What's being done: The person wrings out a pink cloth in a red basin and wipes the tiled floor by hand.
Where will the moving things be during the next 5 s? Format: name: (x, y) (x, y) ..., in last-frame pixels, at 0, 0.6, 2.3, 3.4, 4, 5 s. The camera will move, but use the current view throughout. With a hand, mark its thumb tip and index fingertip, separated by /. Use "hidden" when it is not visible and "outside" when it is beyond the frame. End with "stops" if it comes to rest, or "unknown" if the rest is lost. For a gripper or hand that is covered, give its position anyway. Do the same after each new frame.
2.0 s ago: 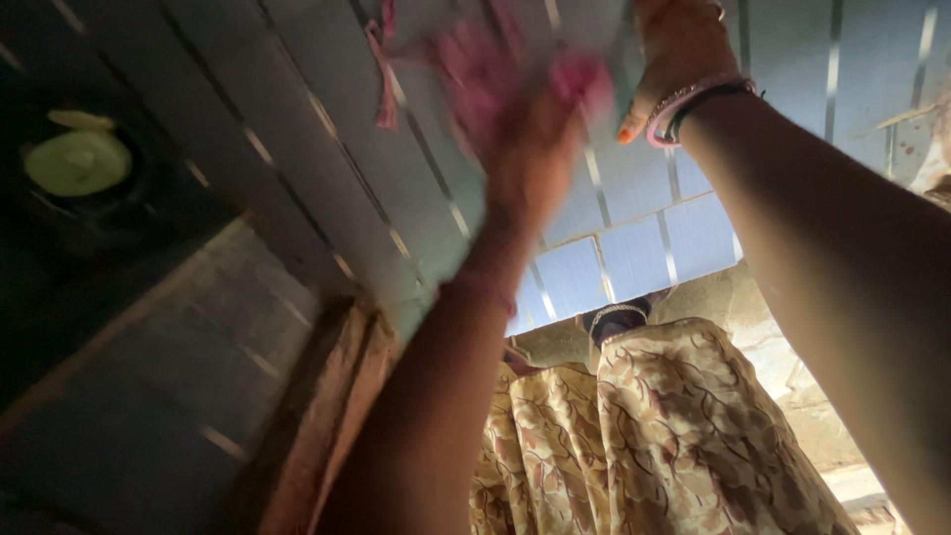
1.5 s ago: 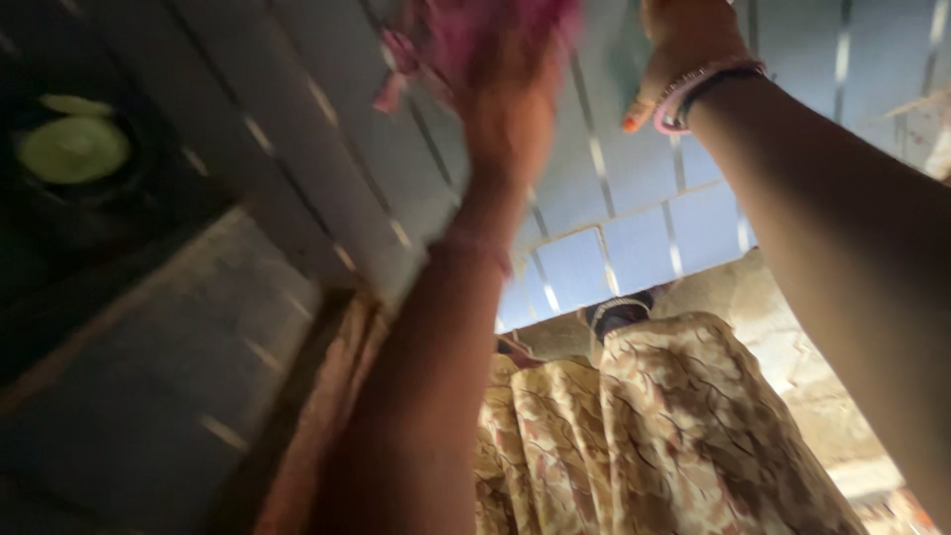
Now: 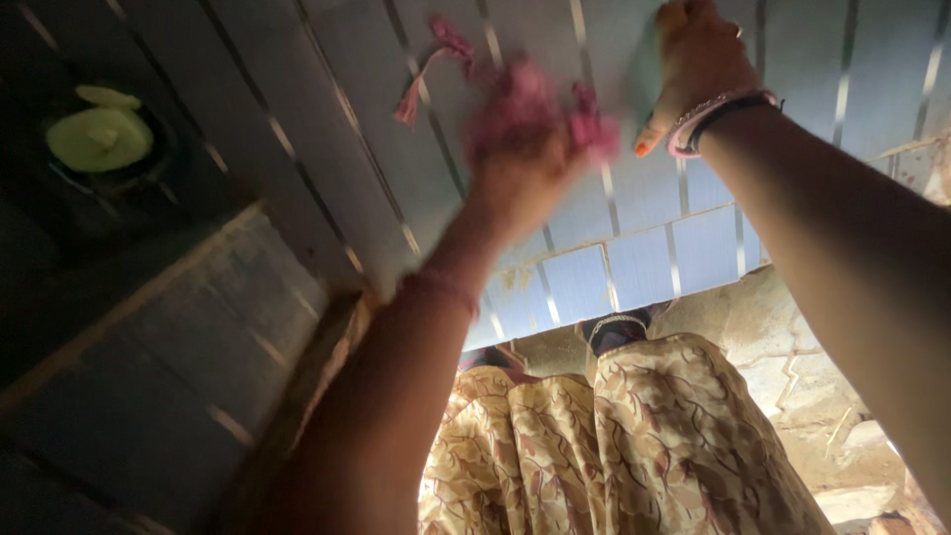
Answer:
pink cloth: (523, 107) (511, 71) outside outside (409, 69) (437, 135)
left hand: (588, 166)/(601, 146) (563, 128)/(558, 113) outside (451, 18)/outside (475, 136)/(489, 119) (513, 194)/(508, 184)
right hand: (646, 153)/(669, 38) (648, 150)/(671, 35) (638, 162)/(651, 54) (645, 163)/(657, 52) (650, 155)/(661, 43) (644, 159)/(652, 48)

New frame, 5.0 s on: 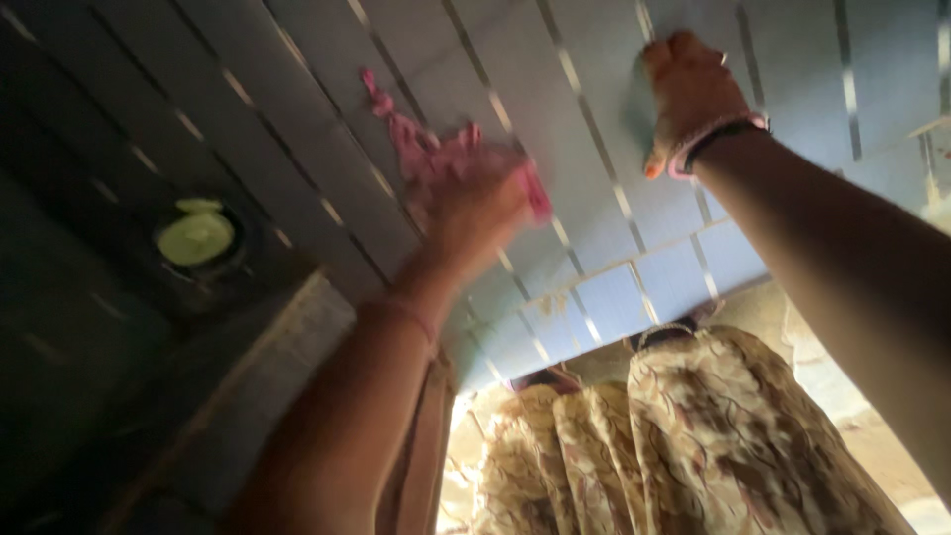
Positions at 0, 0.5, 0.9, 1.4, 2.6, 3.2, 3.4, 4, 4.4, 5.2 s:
pink cloth: (453, 166) (469, 184) (486, 232) (474, 195) (526, 177) (527, 175) (517, 158) (503, 137) (477, 105) (499, 134)
left hand: (526, 214)/(521, 205) (523, 209)/(527, 191) (573, 279)/(578, 270) (560, 245)/(571, 241) (528, 190)/(487, 153) (449, 226)/(346, 154) stops
right hand: (658, 165)/(654, 58) (657, 169)/(664, 61) (653, 169)/(656, 61) (659, 165)/(667, 59) (646, 158)/(675, 76) (574, 131)/(597, 73) (496, 245)/(481, 180) (485, 209)/(450, 148) (475, 170)/(418, 80) (512, 195)/(439, 146)

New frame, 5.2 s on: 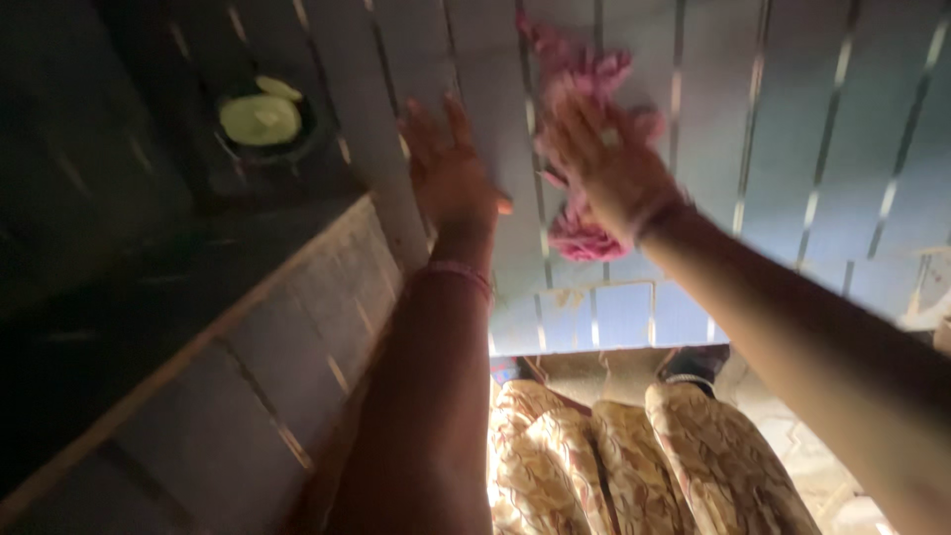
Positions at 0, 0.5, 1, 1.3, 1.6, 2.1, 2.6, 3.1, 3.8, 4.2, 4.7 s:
pink cloth: (587, 141) (600, 188) (590, 199) (575, 160) (598, 212) (591, 233) (600, 254) (596, 234) (600, 257) (585, 239) (579, 185)
left hand: (508, 211)/(445, 102) (509, 210)/(444, 99) (504, 207)/(441, 97) (503, 207)/(443, 96) (502, 203)/(445, 91) (502, 203)/(440, 93) (507, 199)/(443, 90) (510, 190)/(442, 77) (501, 190)/(439, 81) (501, 193)/(439, 79) (507, 199)/(445, 84)
right hand: (590, 203)/(543, 132) (595, 238)/(565, 187) (578, 280)/(563, 212) (534, 211)/(539, 130) (561, 295)/(568, 216) (573, 331)/(566, 251) (580, 338)/(577, 266) (578, 327)/(577, 249) (596, 322)/(578, 256) (568, 283)/(568, 280) (565, 238)/(572, 234)

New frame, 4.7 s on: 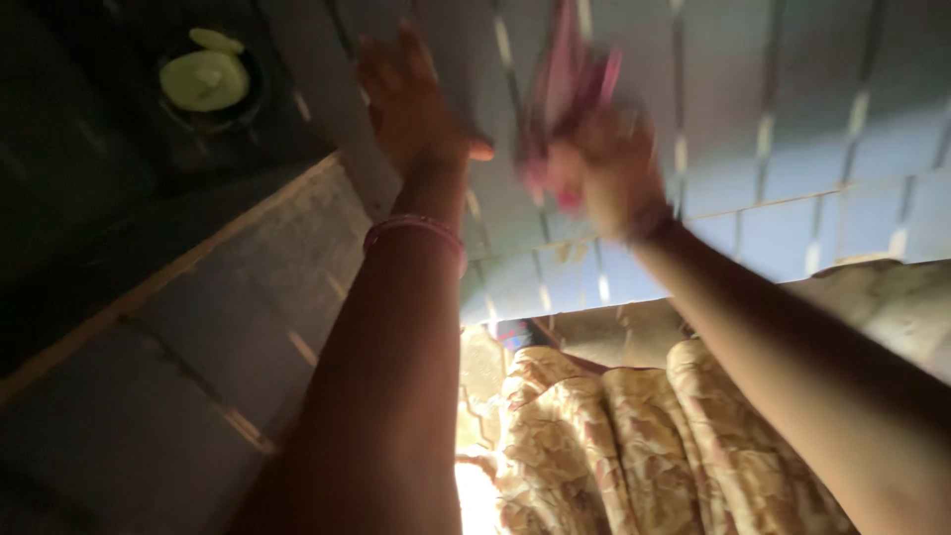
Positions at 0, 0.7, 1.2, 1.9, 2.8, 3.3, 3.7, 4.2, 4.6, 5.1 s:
pink cloth: (565, 116) outside outside (512, 99) (460, 9) outside (498, 62) (502, 117) (474, 38) (478, 22)
left hand: (489, 141)/(398, 15) (491, 155)/(400, 28) (429, 134)/outside (432, 138)/(387, 11) (428, 148)/(384, 20) (427, 144)/outside (425, 130)/outside (430, 142)/outside stops
right hand: (549, 177)/(556, 171) (489, 53)/outside (509, 54)/outside (499, 121)/(487, 117) (459, 2)/outside outside (500, 65)/(482, 36) (494, 135)/(481, 132) (483, 43)/outside (490, 18)/outside

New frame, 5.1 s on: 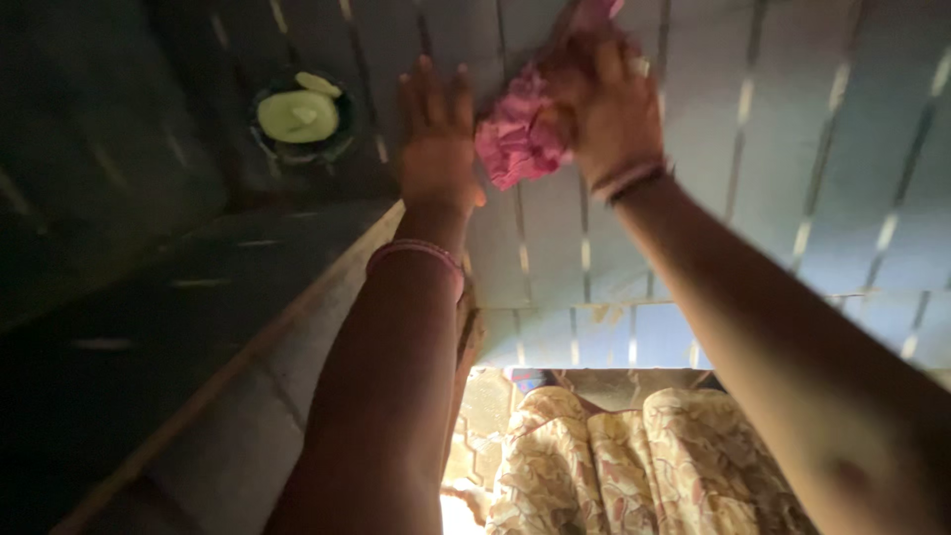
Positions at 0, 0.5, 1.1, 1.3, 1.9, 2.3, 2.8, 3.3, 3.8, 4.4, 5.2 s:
pink cloth: (542, 111) (540, 131) (542, 157) (554, 213) (581, 175) (581, 175) (567, 91) (576, 107) (584, 110) (585, 81) (580, 193)
left hand: (478, 202)/(461, 70) (468, 202)/(458, 72) (480, 208)/(462, 71) (479, 210)/(465, 74) (484, 201)/(469, 65) (497, 140)/(460, 83) (618, 129)/(593, 57) (626, 151)/(613, 75) (636, 152)/(626, 80) (621, 130)/(613, 47) (627, 224)/(609, 179)
right hand: (558, 113)/(545, 71) (544, 114)/(534, 75) (568, 155)/(554, 117) (569, 213)/(552, 180) (667, 217)/(719, 156) (687, 241)/(721, 151) (693, 241)/(728, 153) (687, 243)/(718, 156) (691, 242)/(728, 156) (695, 247)/(732, 164) (692, 250)/(729, 164)

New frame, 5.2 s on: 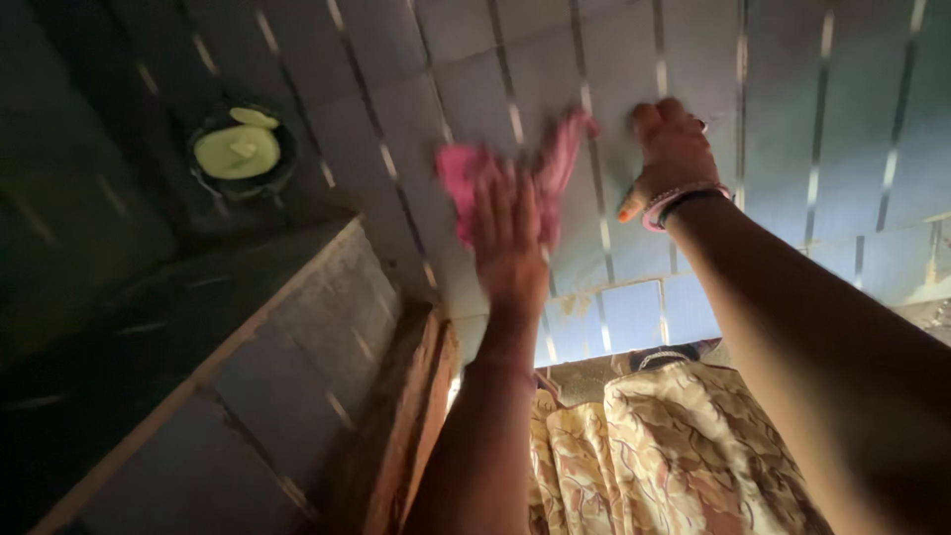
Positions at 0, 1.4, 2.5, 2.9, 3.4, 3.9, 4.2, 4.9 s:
pink cloth: (505, 186) (529, 224) (526, 255) (528, 232) (489, 127) (483, 96) (532, 262) (529, 256)
left hand: (554, 206)/(523, 167) (566, 227)/(543, 200) (555, 255)/(537, 231) (556, 232)/(536, 212) (522, 140)/(496, 104) (534, 102)/(508, 63) (557, 253)/(530, 223) (495, 263)/(471, 246)

